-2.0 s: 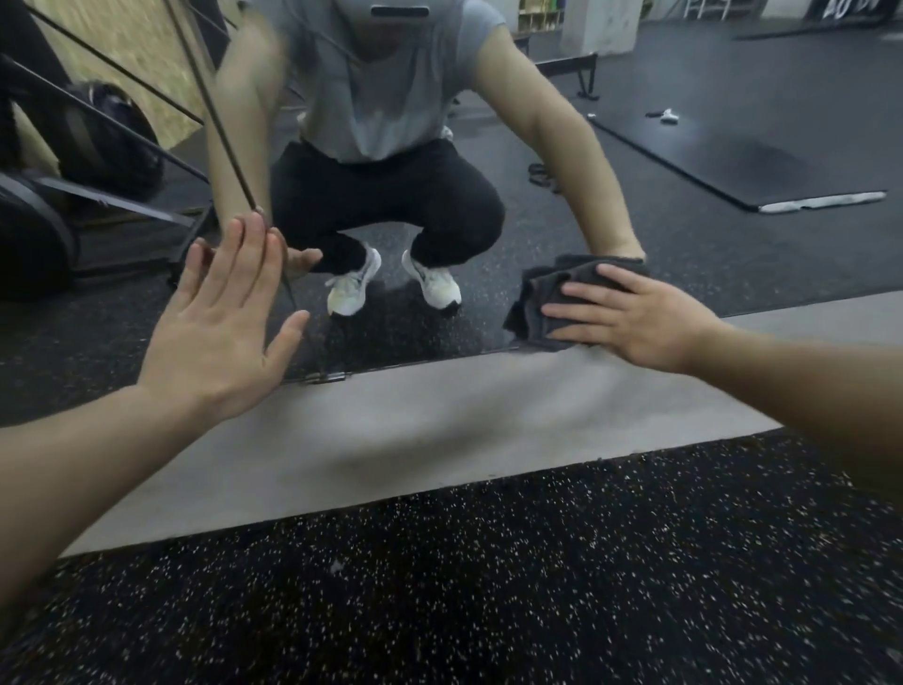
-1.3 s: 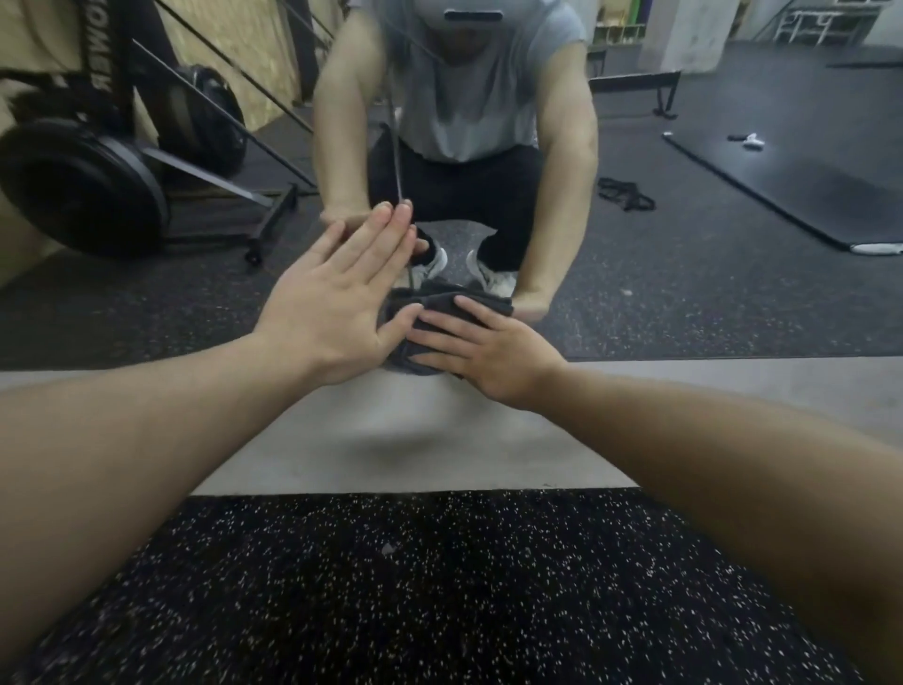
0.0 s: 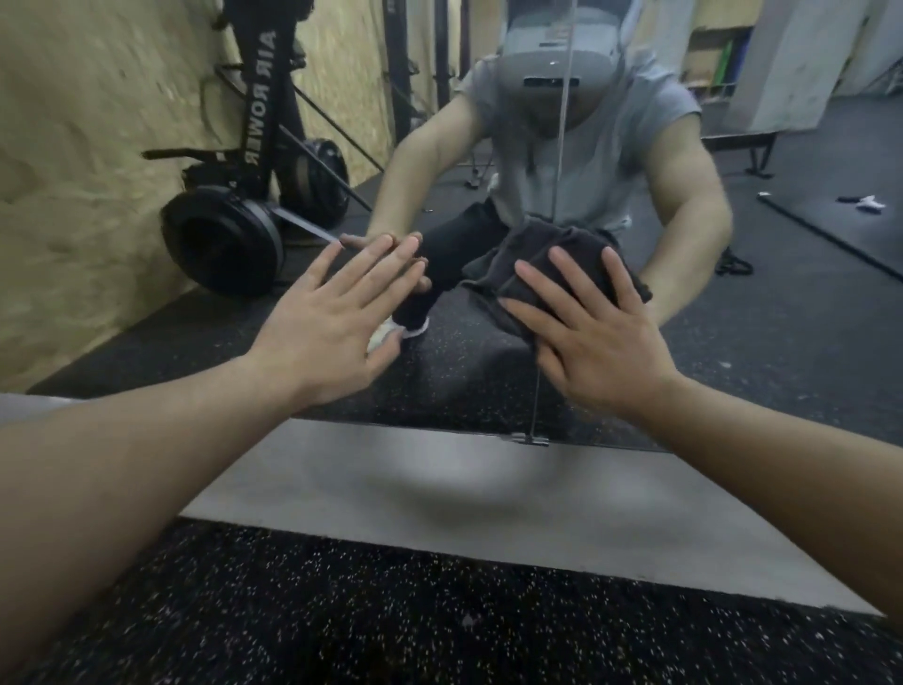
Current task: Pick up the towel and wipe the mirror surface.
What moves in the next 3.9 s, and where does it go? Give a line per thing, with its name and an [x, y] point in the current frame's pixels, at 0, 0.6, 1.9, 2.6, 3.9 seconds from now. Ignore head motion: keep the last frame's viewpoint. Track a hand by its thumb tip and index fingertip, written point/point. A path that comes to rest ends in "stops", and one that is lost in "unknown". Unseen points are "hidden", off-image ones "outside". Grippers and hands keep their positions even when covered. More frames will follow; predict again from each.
dark gray towel: [550, 277] [517, 235] [291, 177] [499, 218] [363, 313]
left hand: [401, 328]/[413, 255] [245, 229]/[266, 162] [204, 224]/[206, 147] [212, 266]/[217, 193] [250, 348]/[256, 278]
right hand: [539, 332]/[514, 282] [485, 281]/[513, 209] [266, 223]/[265, 152] [456, 235]/[519, 189] [353, 355]/[343, 314]

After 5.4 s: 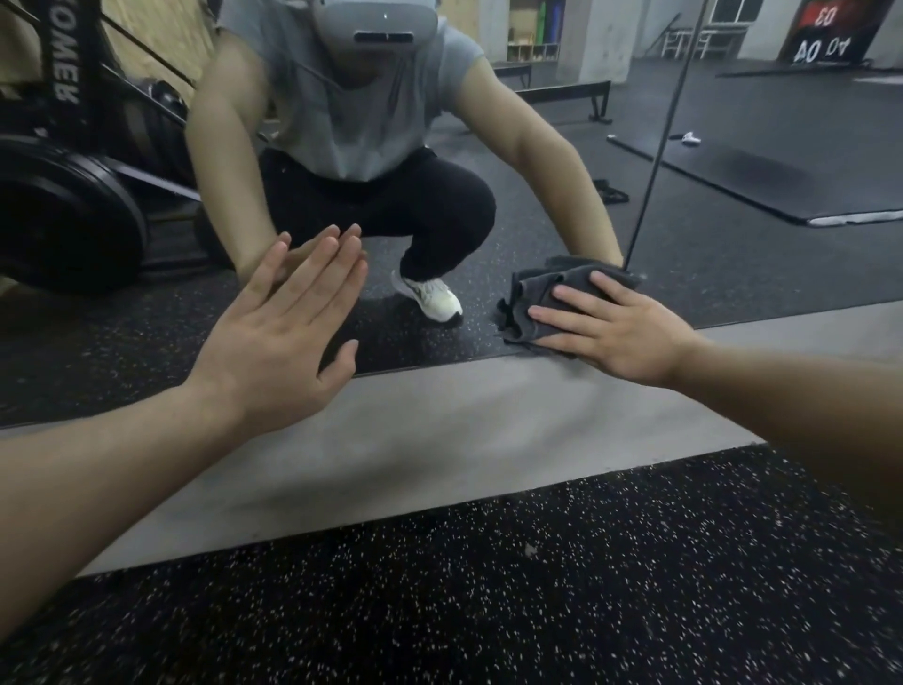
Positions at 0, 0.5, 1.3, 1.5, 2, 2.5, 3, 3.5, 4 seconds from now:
dark gray towel: [562, 304] [353, 266] outside outside outside outside outside outside outside
left hand: [347, 327]/[352, 248] [259, 312]/[251, 222] outside outside outside outside unknown
right hand: [576, 341]/[532, 321] [370, 316]/[322, 291] outside outside outside outside outside outside outside

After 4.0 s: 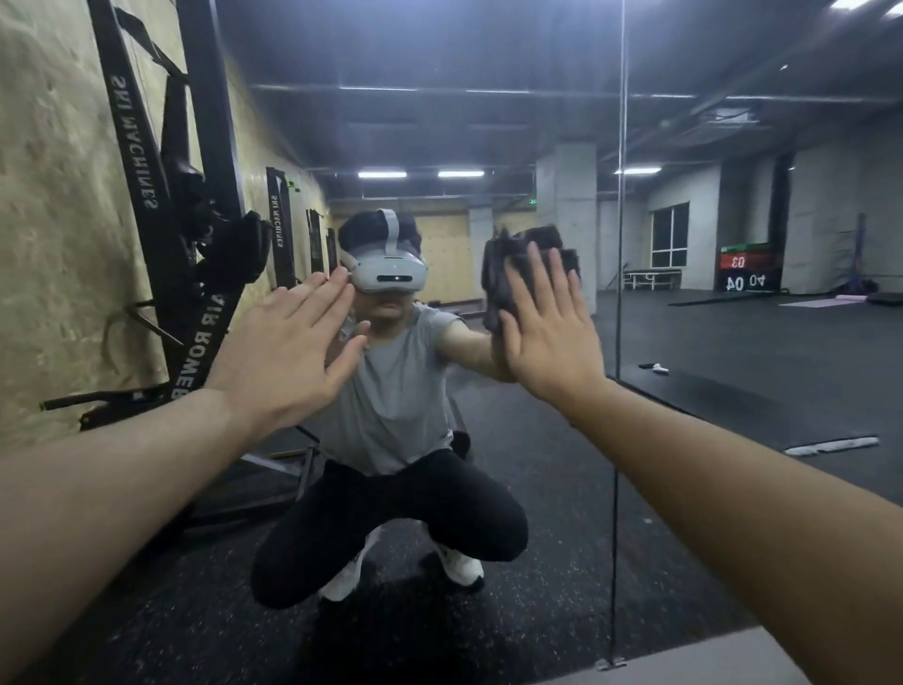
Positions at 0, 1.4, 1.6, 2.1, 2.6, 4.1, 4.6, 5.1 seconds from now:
dark gray towel: [529, 273] [559, 204] [578, 185] [362, 180] [601, 139] outside outside outside
left hand: [359, 336]/[341, 288] [362, 232]/[355, 234] [333, 206]/[316, 161] [331, 199]/[320, 163] [331, 192]/[318, 165] outside outside outside
right hand: [507, 314]/[516, 263] [525, 235]/[557, 179] [542, 202]/[592, 160] [339, 241]/[336, 186] [568, 154]/[608, 112] [307, 32]/outside outside outside

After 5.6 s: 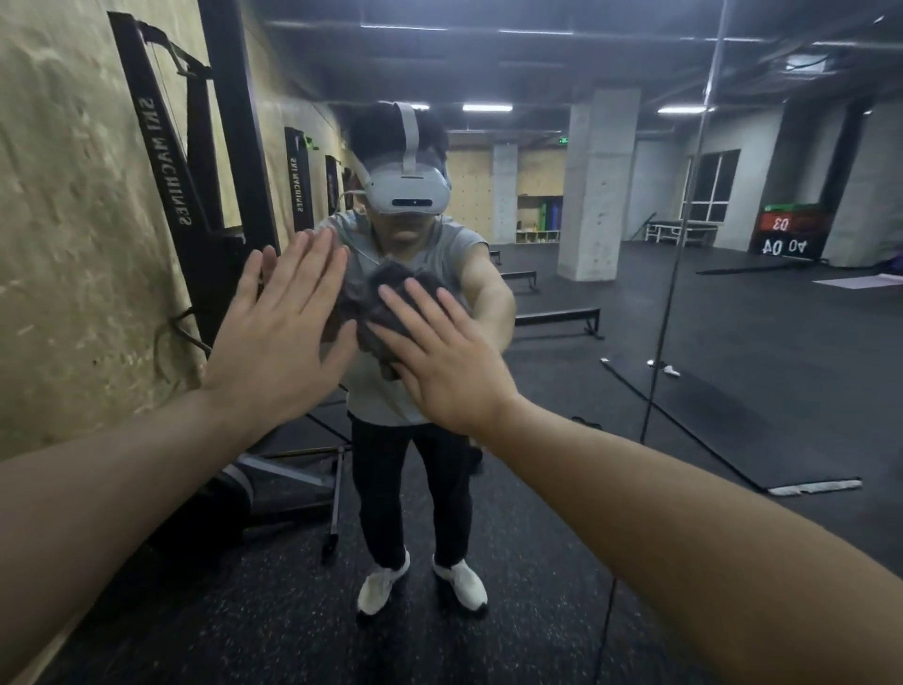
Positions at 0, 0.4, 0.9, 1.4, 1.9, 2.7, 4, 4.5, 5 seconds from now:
dark gray towel: [401, 312] [645, 270] [345, 306] [503, 239] [626, 164] [557, 104] outside outside outside
left hand: [346, 318]/[332, 244] [382, 290]/[370, 216] [267, 266]/[269, 191] [322, 223]/[325, 145] [352, 116]/[347, 65] [350, 90]/[351, 72] outside outside outside
right hand: [401, 357]/[381, 309] [617, 299]/[649, 247] [317, 356]/[315, 293] [483, 283]/[489, 224] [579, 188]/[638, 146] [527, 157]/[535, 87] [530, 33]/outside outside outside

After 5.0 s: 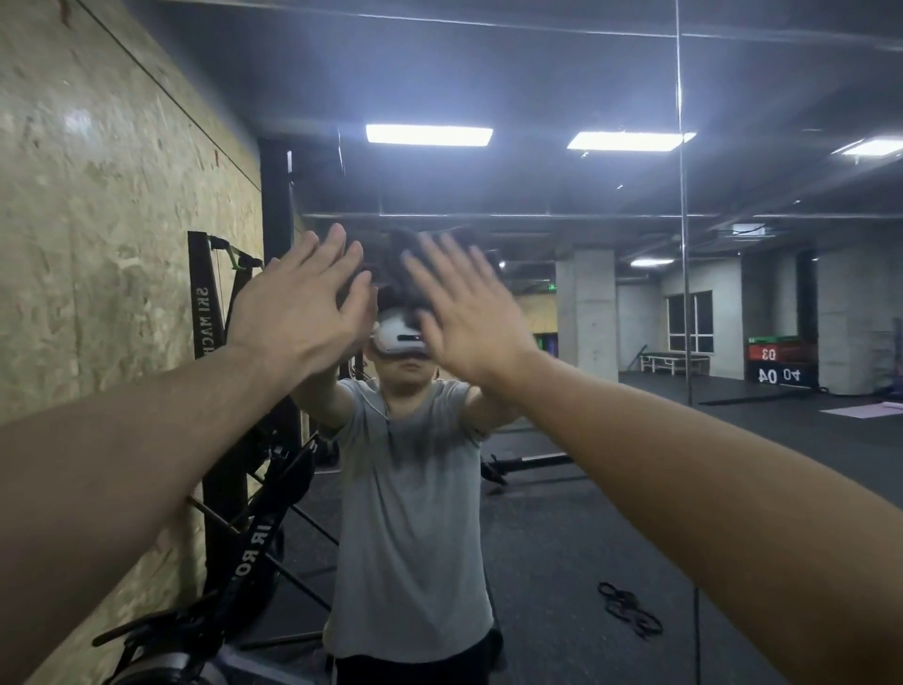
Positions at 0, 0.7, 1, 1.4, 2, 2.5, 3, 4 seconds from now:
dark gray towel: [427, 271] [580, 218] [418, 233] [581, 203] [473, 179] [448, 185] [676, 146] [604, 108]
left hand: [363, 276]/[353, 244] [379, 239]/[367, 216] [386, 218]/[380, 216] [392, 248]/[371, 222] [387, 243]/[375, 207] [384, 231]/[376, 227] [407, 168]/[387, 148] [391, 133]/[384, 112]
right hand: [422, 312]/[414, 253] [544, 228]/[576, 181] [373, 280]/[388, 223] [550, 218]/[567, 165] [438, 197]/[453, 140] [434, 214]/[427, 164] [653, 160]/[677, 115] [582, 121]/[602, 75]

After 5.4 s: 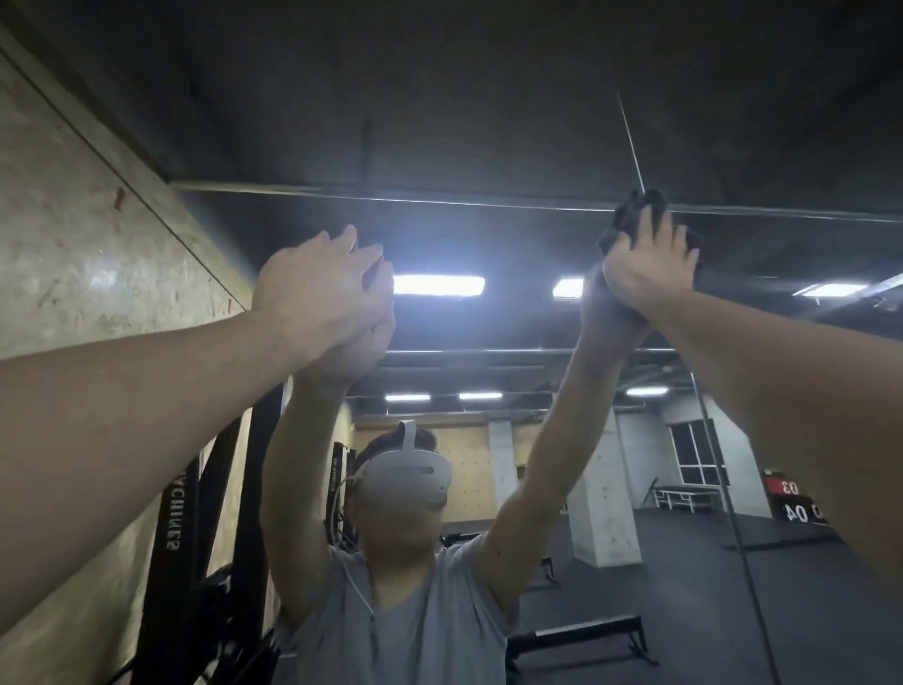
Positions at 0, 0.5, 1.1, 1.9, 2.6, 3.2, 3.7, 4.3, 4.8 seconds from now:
dark gray towel: [646, 236] [393, 216] [608, 202] [560, 226] [547, 274] [223, 315] [310, 328] [338, 303] [175, 217]
left hand: [376, 276]/[365, 278] [377, 243]/[363, 214] [361, 258]/[350, 226] [372, 255]/[351, 262] [334, 300]/[329, 291] [121, 367]/[150, 337] [122, 358]/[156, 340] [122, 309]/[151, 283] [33, 294]/[61, 257]
right hand: [625, 239]/[648, 210] [362, 248]/[363, 193] [586, 200]/[606, 168] [540, 235]/[545, 194] [514, 286]/[530, 243] [175, 349]/[211, 290] [256, 353]/[302, 302] [298, 313]/[318, 263] [125, 225]/[152, 178]

